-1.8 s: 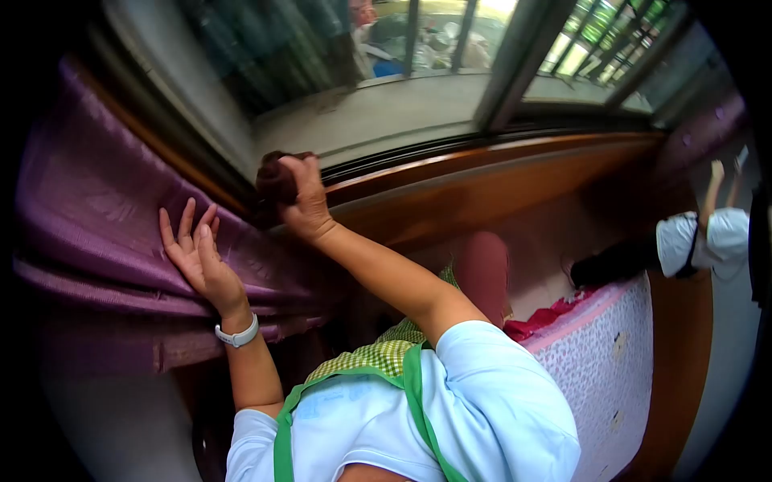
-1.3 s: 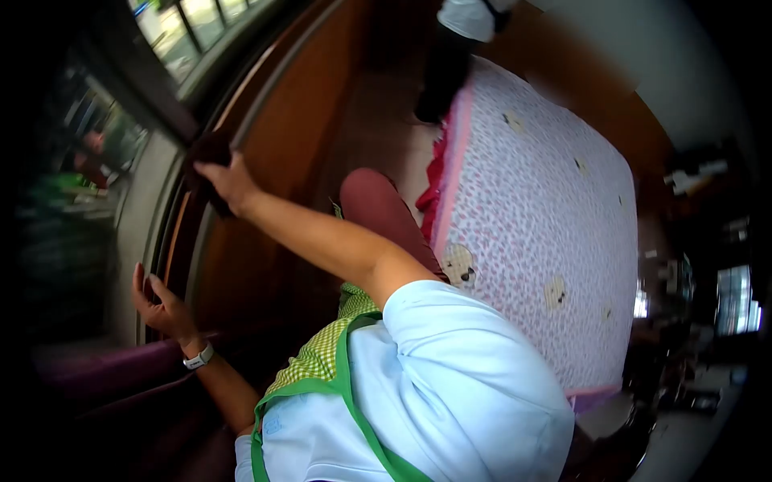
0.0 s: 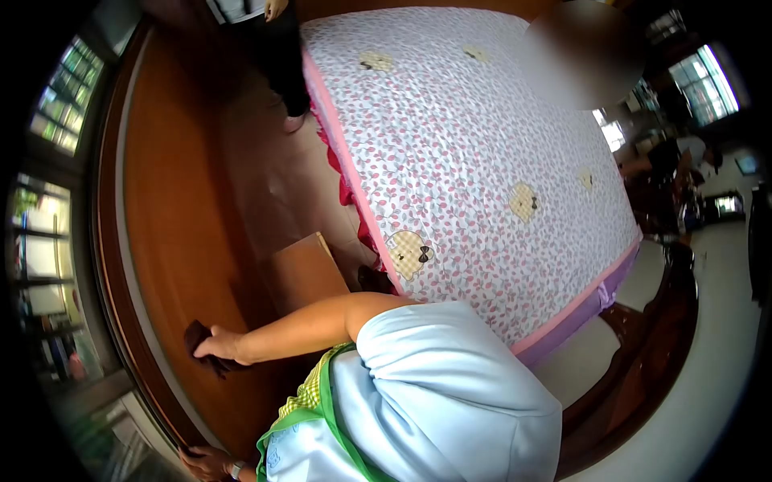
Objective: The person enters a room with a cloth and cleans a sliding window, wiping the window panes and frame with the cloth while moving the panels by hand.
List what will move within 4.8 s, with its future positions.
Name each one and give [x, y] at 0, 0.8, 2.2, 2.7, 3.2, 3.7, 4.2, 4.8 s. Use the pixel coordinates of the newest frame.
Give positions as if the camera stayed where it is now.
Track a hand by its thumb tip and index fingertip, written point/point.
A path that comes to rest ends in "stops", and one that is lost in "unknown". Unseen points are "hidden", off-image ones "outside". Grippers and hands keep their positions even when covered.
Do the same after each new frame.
dark brown cleaning cloth: [205, 345] [261, 342] [256, 361] [287, 402] [303, 397] [290, 369] [286, 364] [299, 372]
floral quilt with pink trim: [464, 169] [464, 169] [464, 169] [464, 169] [418, 149] [400, 135] [412, 103] [425, 96]
left hand: [187, 448]/[178, 446] [214, 373]/[202, 360] [236, 372]/[241, 356] [269, 412]/[267, 396] [287, 403]/[286, 386] [286, 362]/[279, 363] [273, 380]/[267, 361] [288, 387]/[283, 370]
right hand: [197, 350]/[206, 342] [254, 348]/[255, 341] [263, 331]/[262, 332] [385, 315]/[384, 307] [356, 226]/[357, 226] [384, 202]/[377, 203] [411, 169]/[404, 171] [437, 164]/[439, 162]

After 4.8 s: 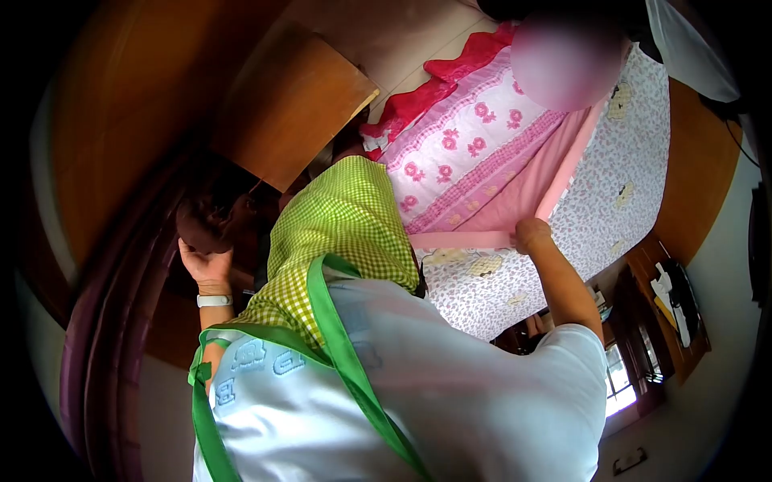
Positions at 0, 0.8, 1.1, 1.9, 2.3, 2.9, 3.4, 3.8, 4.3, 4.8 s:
dark brown cleaning cloth: [207, 222] [203, 220] [185, 229] [196, 222] [199, 247] [201, 242] [209, 224] [213, 242] [234, 136] [197, 143]
floral quilt with pink trim: [591, 205] [576, 236] [566, 288] [507, 257] [518, 254] [508, 244] [671, 227] stops
left hand: [183, 230]/[193, 205] [177, 225]/[190, 197] [154, 235]/[167, 203] [177, 212]/[193, 194] [174, 235]/[190, 214] [173, 236]/[193, 217] [176, 220]/[197, 199] [196, 227]/[201, 198] [202, 154]/[181, 126] [193, 156]/[179, 118]
right hand: [519, 239]/[521, 235] [462, 203]/[461, 191] [322, 200]/[321, 186] [403, 217]/[407, 216] [401, 211]/[404, 214] [330, 210]/[330, 209] [311, 215]/[315, 184] [219, 255]/[206, 203] [283, 129]/[256, 111] [239, 171]/[177, 87]

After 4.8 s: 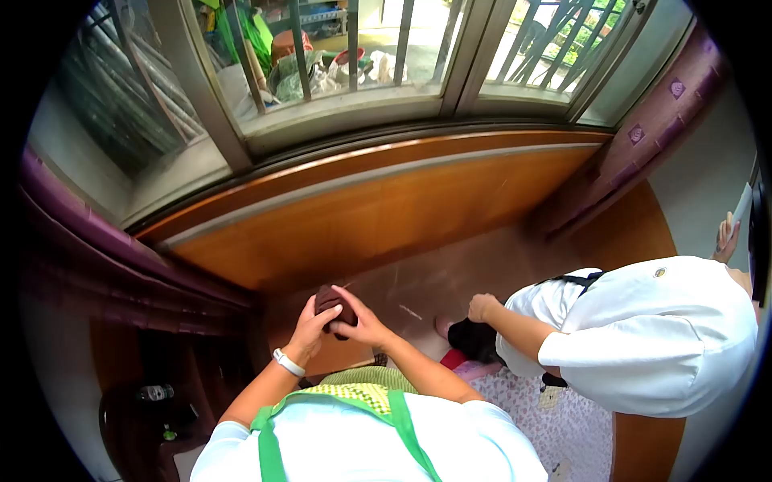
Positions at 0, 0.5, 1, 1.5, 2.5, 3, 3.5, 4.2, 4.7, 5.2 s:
dark brown cleaning cloth: [334, 310] [412, 351] [421, 304] [534, 185] [494, 87] [539, 92] [473, 58] [569, 35] outside outside
left hand: [335, 311]/[334, 298] [324, 327]/[329, 324] [276, 336]/[279, 335] [314, 309]/[317, 306] [318, 242]/[319, 240] [332, 200]/[334, 198] [339, 182]/[341, 180] [432, 150]/[432, 148] [436, 138]/[436, 135] [473, 60]/[475, 38]
right hand: [338, 327]/[340, 290] [427, 323]/[401, 323] [432, 289]/[416, 281] [537, 180]/[532, 174] [484, 83]/[498, 79] [528, 92]/[540, 88] [465, 66]/[478, 55] [555, 41]/[567, 30] [570, 4]/outside outside

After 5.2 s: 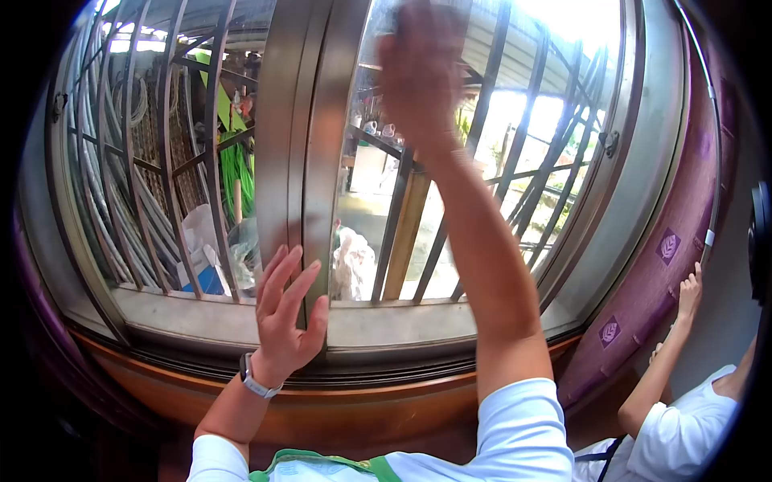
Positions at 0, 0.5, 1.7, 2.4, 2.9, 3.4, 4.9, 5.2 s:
dark brown cleaning cloth: [420, 30] [600, 96] [357, 242] [329, 180] [355, 31] outside [304, 63] outside
left hand: [316, 298]/[314, 265] [323, 230]/[315, 187] [295, 329]/[306, 295] [249, 324]/[261, 290] [296, 314]/[306, 284] [323, 287]/[329, 248] [212, 331]/[208, 309] [215, 287]/[212, 262]
right hand: [393, 45]/[417, 7] [594, 84]/[596, 80] [377, 243]/[358, 226] [324, 203]/[319, 190] [352, 30]/[353, 11] unknown

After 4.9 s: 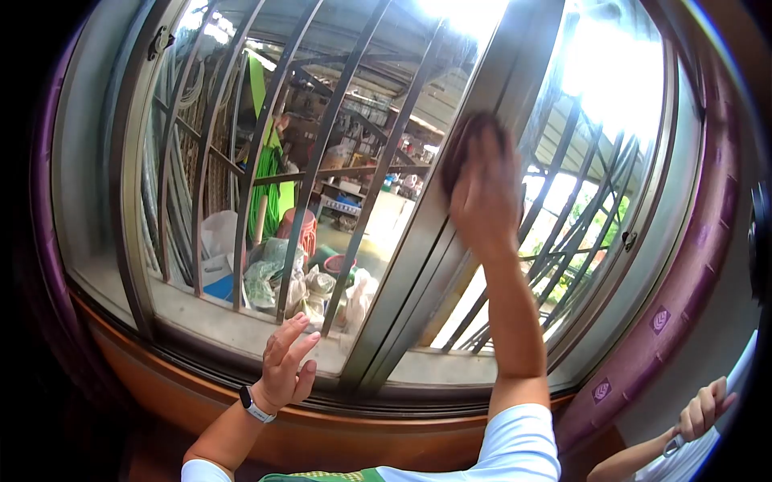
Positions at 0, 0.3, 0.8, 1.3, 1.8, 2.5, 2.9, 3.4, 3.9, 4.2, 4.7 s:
dark brown cleaning cloth: [474, 151] [541, 13] [482, 138] [623, 152] [653, 189] [636, 203] [637, 222] [545, 336] [602, 285] [590, 308] [531, 395]
left hand: [312, 356]/[317, 334] [335, 315]/[341, 292] [388, 362]/[399, 346] [400, 369]/[403, 351] [362, 363]/[355, 343] [468, 370]/[466, 356] [553, 363]/[560, 349] [556, 374]/[561, 361] [558, 392]/[563, 379] [569, 382]/[570, 370] [543, 411]/[533, 407]
right hand: [471, 164]/[475, 137] [530, 12]/[534, 6] [467, 132]/[473, 96] [614, 128]/[618, 122] [646, 145]/[652, 139] [659, 173]/[662, 168] [649, 200]/[642, 194] [536, 341]/[538, 326] [619, 261]/[617, 250] [612, 281]/[608, 273] [533, 385]/[533, 382]

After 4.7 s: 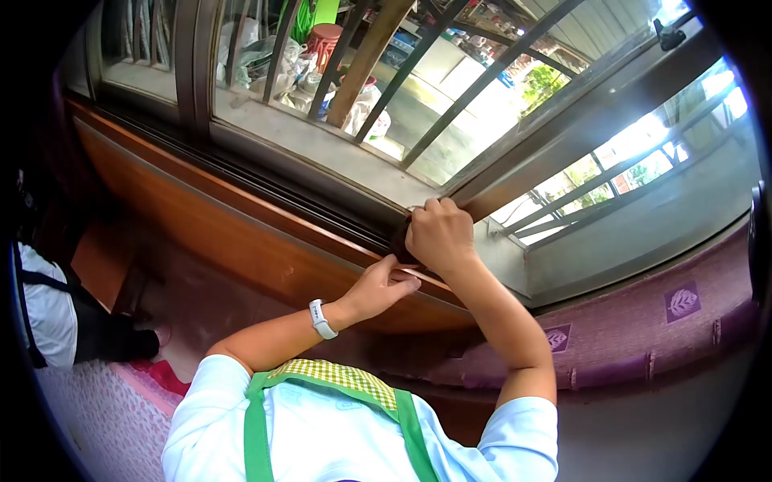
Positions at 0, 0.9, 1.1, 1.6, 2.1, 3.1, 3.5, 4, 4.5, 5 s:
dark brown cleaning cloth: [408, 237] [197, 130] [228, 150] [404, 227] [225, 141] [211, 86] [206, 60] [307, 179] [402, 234] [433, 188]
left hand: [417, 280]/[411, 266] [208, 121]/[186, 116] [235, 133]/[215, 138] [412, 227]/[393, 216] [234, 121]/[215, 124] outside [222, 59]/[193, 53] [301, 155]/[285, 162] [410, 229]/[398, 211] [435, 203]/[426, 186]
right hand: [419, 221]/[423, 218] [419, 309]/[411, 303] [422, 306]/[412, 302] [416, 300]/[404, 295] [428, 303]/[416, 301] [402, 297]/[390, 295] [395, 298]/[384, 298] [408, 315]/[396, 312] [440, 334]/[428, 331] [440, 331]/[429, 327]

